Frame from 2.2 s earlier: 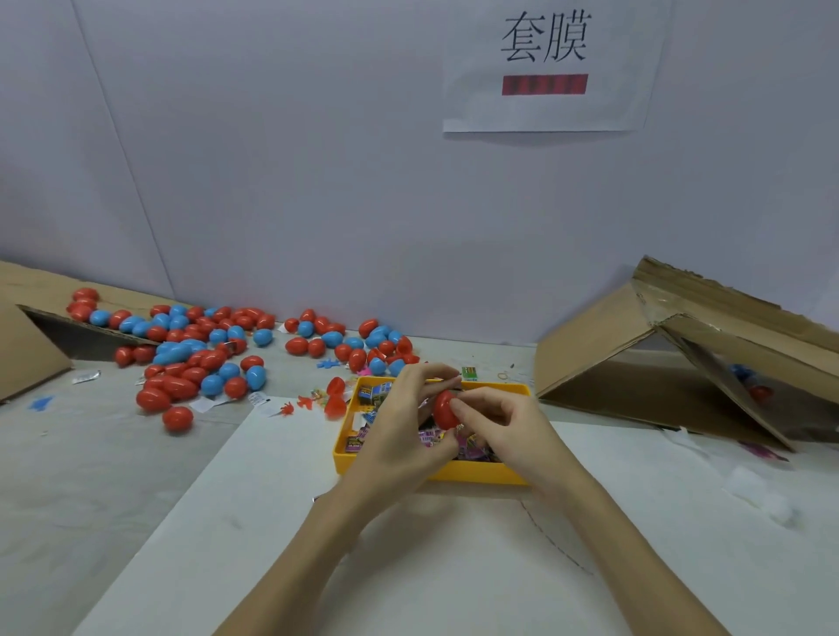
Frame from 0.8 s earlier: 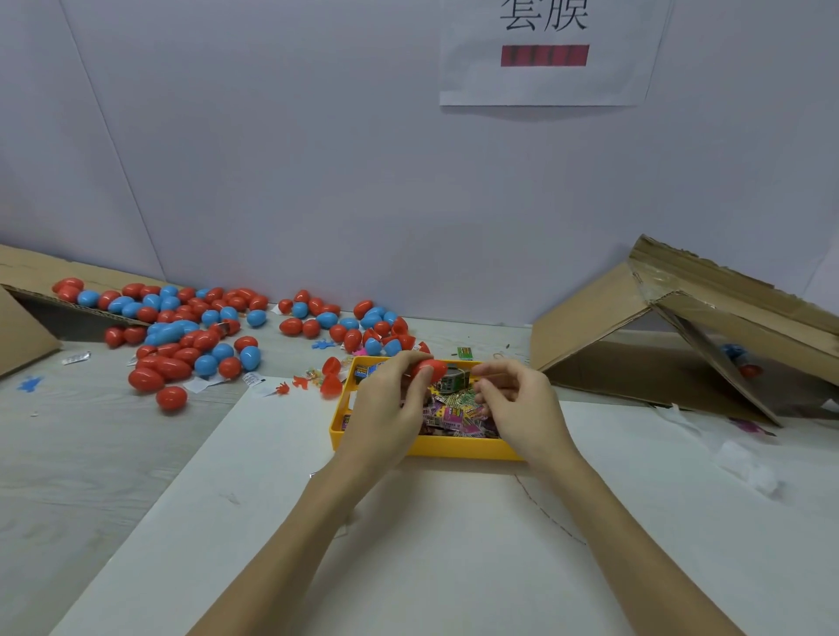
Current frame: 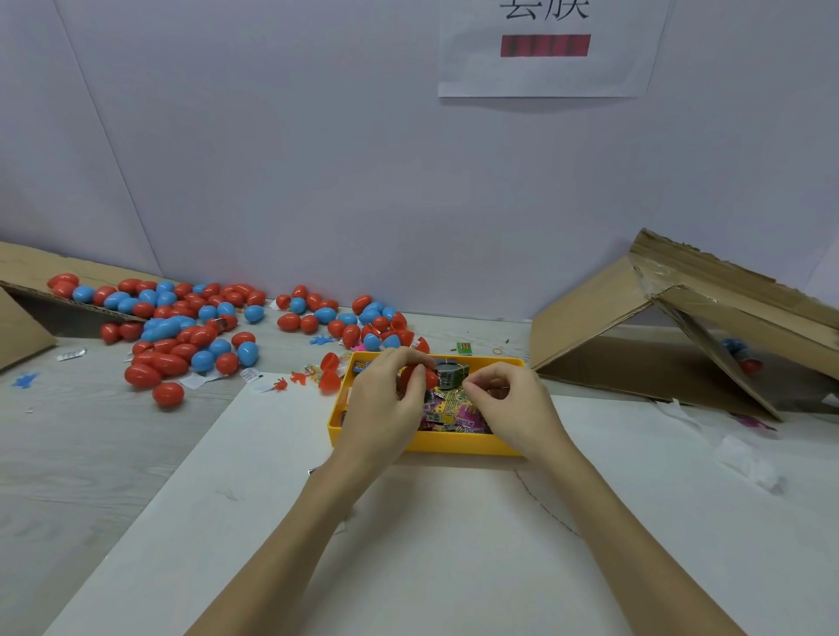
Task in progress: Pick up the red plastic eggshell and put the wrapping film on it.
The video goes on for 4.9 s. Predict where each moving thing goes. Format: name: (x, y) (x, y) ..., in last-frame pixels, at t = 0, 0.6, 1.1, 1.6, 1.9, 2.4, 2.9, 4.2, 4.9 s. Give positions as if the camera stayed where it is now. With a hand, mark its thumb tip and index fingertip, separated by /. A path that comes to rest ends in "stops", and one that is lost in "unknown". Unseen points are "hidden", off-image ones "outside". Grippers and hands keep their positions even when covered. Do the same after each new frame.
red plastic egg: (422, 378) (416, 384) (415, 389) (420, 389) (413, 386) (418, 387) (441, 381) (438, 368) (437, 364)
pink printed wrapping film: hidden (455, 397) (453, 389) (449, 395) (446, 382) (447, 391) (463, 376) (453, 357) (453, 359)
left hand: (419, 362)/(434, 358) (435, 376)/(442, 369) (443, 386)/(437, 380) (435, 386)/(434, 382) (442, 380)/(437, 375) (441, 386)/(441, 378) (450, 383)/(439, 358) (443, 366)/(432, 348) (441, 365)/(434, 344)
right hand: (466, 380)/(466, 377) (461, 379)/(460, 382) (461, 373)/(451, 367) (448, 391)/(445, 388) (454, 378)/(450, 372) (449, 388)/(447, 388) (469, 362)/(462, 380) (460, 368)/(458, 351) (456, 369)/(455, 353)

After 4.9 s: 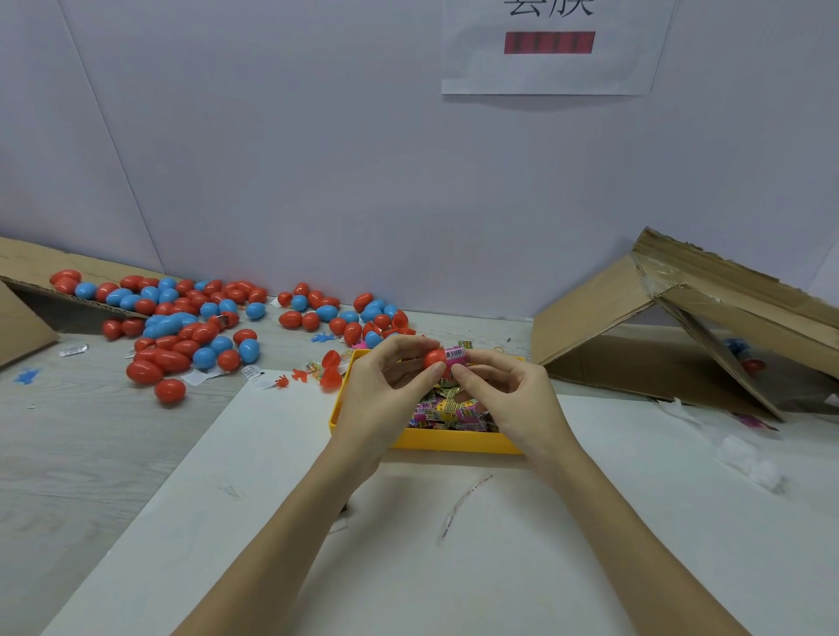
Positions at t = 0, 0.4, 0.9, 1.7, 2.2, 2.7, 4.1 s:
left hand: (443, 363)/(436, 342) (443, 364)/(438, 341) (452, 377)/(448, 331) (448, 370)/(445, 333) (448, 371)/(447, 331) (455, 383)/(461, 349) (444, 369)/(448, 339)
right hand: (458, 367)/(457, 351) (460, 368)/(457, 353) (468, 356)/(456, 353) (463, 350)/(444, 359) (462, 350)/(446, 360) (451, 364)/(446, 364) (460, 362)/(455, 359)

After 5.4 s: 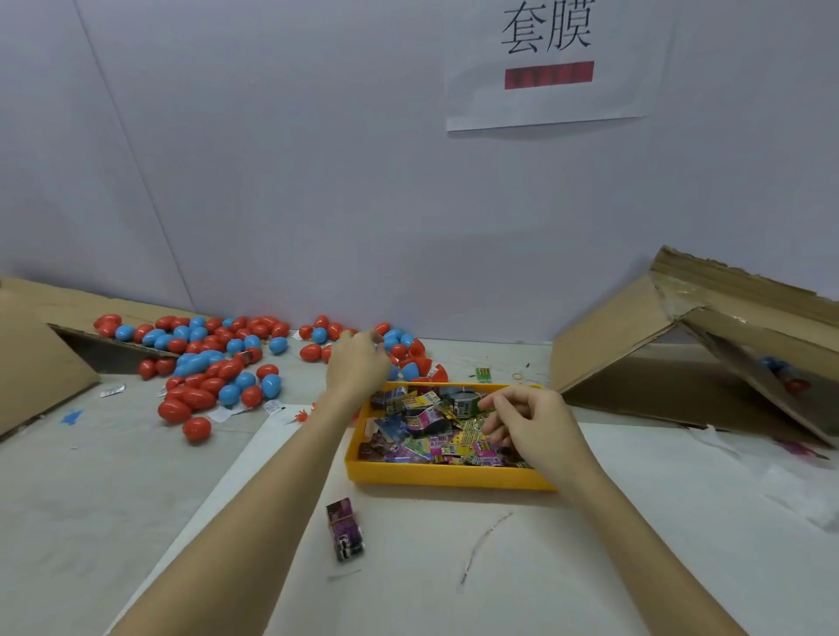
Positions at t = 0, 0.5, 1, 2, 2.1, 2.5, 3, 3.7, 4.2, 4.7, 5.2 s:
red plastic egg: hidden (377, 351) (461, 413) (466, 404) (470, 413) (462, 412) (431, 396) (477, 421) (459, 436) (448, 402) (454, 409)
pink printed wrapping film: hidden hidden hidden hidden hidden hidden hidden hidden (478, 423) (485, 406) (482, 403)
left hand: (379, 342)/(378, 336) (393, 354)/(383, 334) (469, 423)/(462, 392) (478, 419)/(470, 386) (480, 424)/(469, 390) (470, 407)/(469, 388) (434, 391)/(435, 376) (482, 417)/(486, 401) (468, 437)/(472, 415) (450, 401)/(453, 377) (454, 401)/(453, 388)
right hand: (499, 398)/(481, 408) (503, 396)/(483, 408) (477, 399)/(469, 403) (483, 392)/(473, 398) (484, 387)/(476, 413) (478, 401)/(467, 400) (467, 448)/(462, 433) (485, 394)/(485, 398) (474, 421)/(458, 393) (485, 399)/(486, 409) (493, 386)/(482, 399)

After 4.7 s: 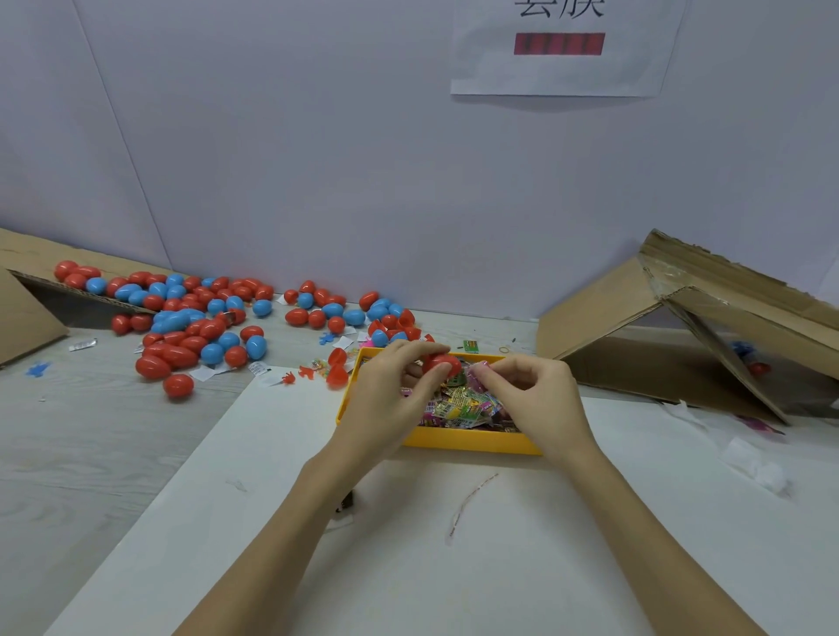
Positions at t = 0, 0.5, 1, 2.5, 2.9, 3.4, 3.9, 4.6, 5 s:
red plastic egg: (443, 366) (448, 373) (449, 368) (453, 355) (459, 365) (452, 374) (450, 368) outside hidden
pink printed wrapping film: (477, 372) (475, 370) (464, 363) (457, 368) (460, 371) (460, 372) (460, 373) hidden hidden
left hand: (445, 365)/(447, 343) (449, 365)/(446, 353) (452, 376)/(445, 338) (447, 357)/(458, 329) (448, 357)/(460, 342) (455, 387)/(459, 349) (446, 392)/(453, 352) (441, 382)/(439, 376) (395, 332)/(394, 332)
right hand: (478, 365)/(478, 375) (487, 353)/(474, 365) (468, 365)/(463, 359) (460, 352)/(444, 359) (460, 348)/(440, 360) (454, 366)/(454, 360) (443, 371)/(447, 358) (537, 331)/(517, 327) (491, 370)/(474, 379)

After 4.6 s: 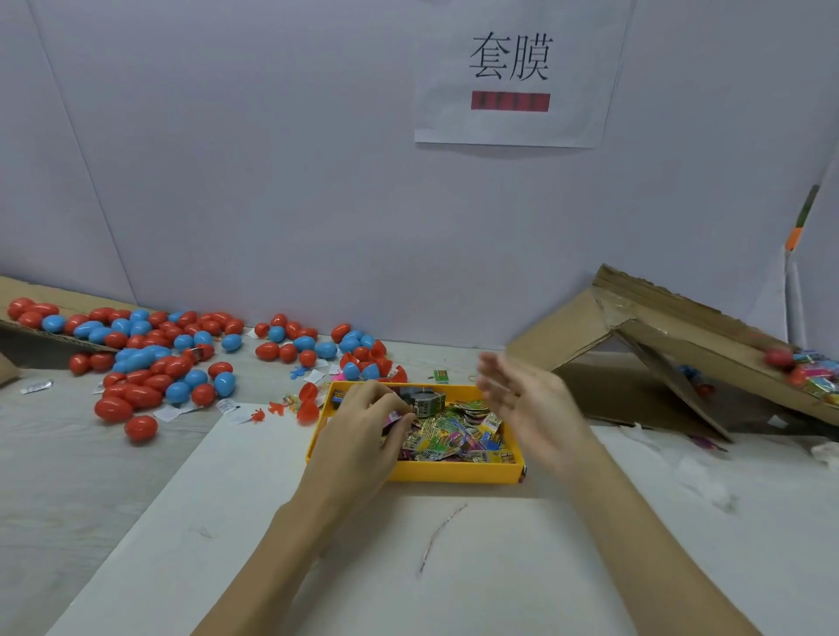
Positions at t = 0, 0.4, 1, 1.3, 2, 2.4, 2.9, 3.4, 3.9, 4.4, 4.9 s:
red plastic egg: (307, 358) (307, 358) (371, 378) (410, 390) (421, 407) (429, 405) (392, 392) (395, 395) (405, 418) (399, 420) (419, 410)
green printed wrapping film: hidden hidden hidden hidden hidden hidden (429, 437) (445, 415) (430, 413) (422, 422) (443, 405)
left hand: (409, 416)/(407, 409) (364, 367)/(363, 367) (315, 350)/(316, 352) (428, 401)/(408, 384) (420, 415)/(425, 384) (426, 405)/(429, 383) (398, 399)/(394, 363) (399, 399)/(414, 382) (443, 419)/(428, 419) (419, 426)/(419, 418) (430, 412)/(421, 392)
right hand: (499, 363)/(481, 360) (457, 401)/(441, 411) (457, 397)/(442, 408) (457, 399)/(441, 409) (438, 401)/(432, 395) (432, 407)/(432, 412) (422, 440)/(431, 421) (438, 412)/(443, 411) (436, 402)/(436, 402) (429, 422)/(428, 421) (448, 391)/(440, 413)

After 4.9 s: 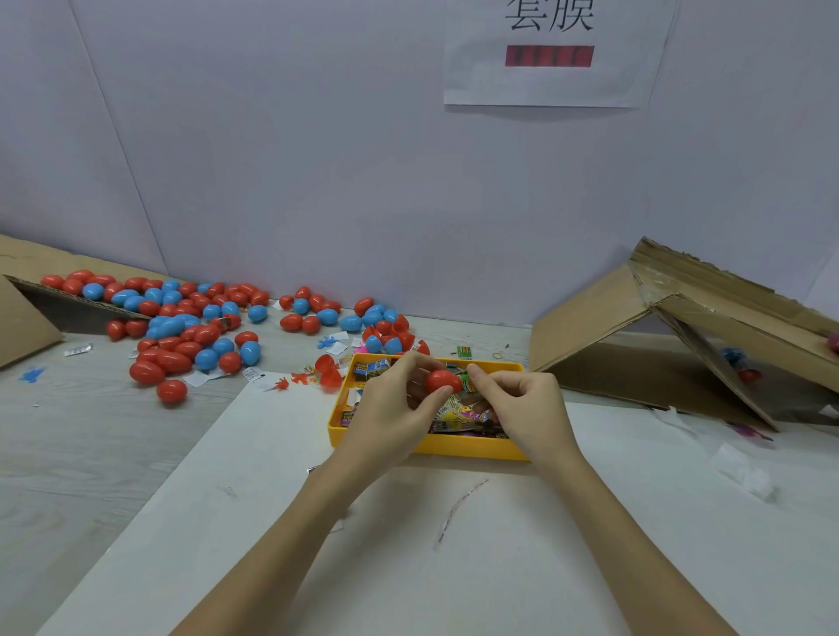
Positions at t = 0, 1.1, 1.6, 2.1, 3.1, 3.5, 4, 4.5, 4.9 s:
red plastic egg: (443, 382) (445, 379) (447, 374) (446, 375) (456, 366) (457, 375) (446, 371) (458, 381) (458, 378)
left hand: (454, 384)/(445, 365) (456, 387)/(445, 363) (455, 384)/(449, 359) (454, 385)/(450, 357) (440, 359)/(457, 335) (444, 363)/(460, 342) (449, 382)/(454, 342) (450, 397)/(462, 359) (451, 398)/(462, 354)
right hand: (473, 365)/(464, 387) (467, 378)/(462, 366) (471, 373)/(469, 362) (466, 375)/(460, 365) (460, 356)/(437, 365) (459, 359)/(435, 371) (451, 362)/(439, 372) (447, 377)/(462, 367) (446, 379)/(463, 366)

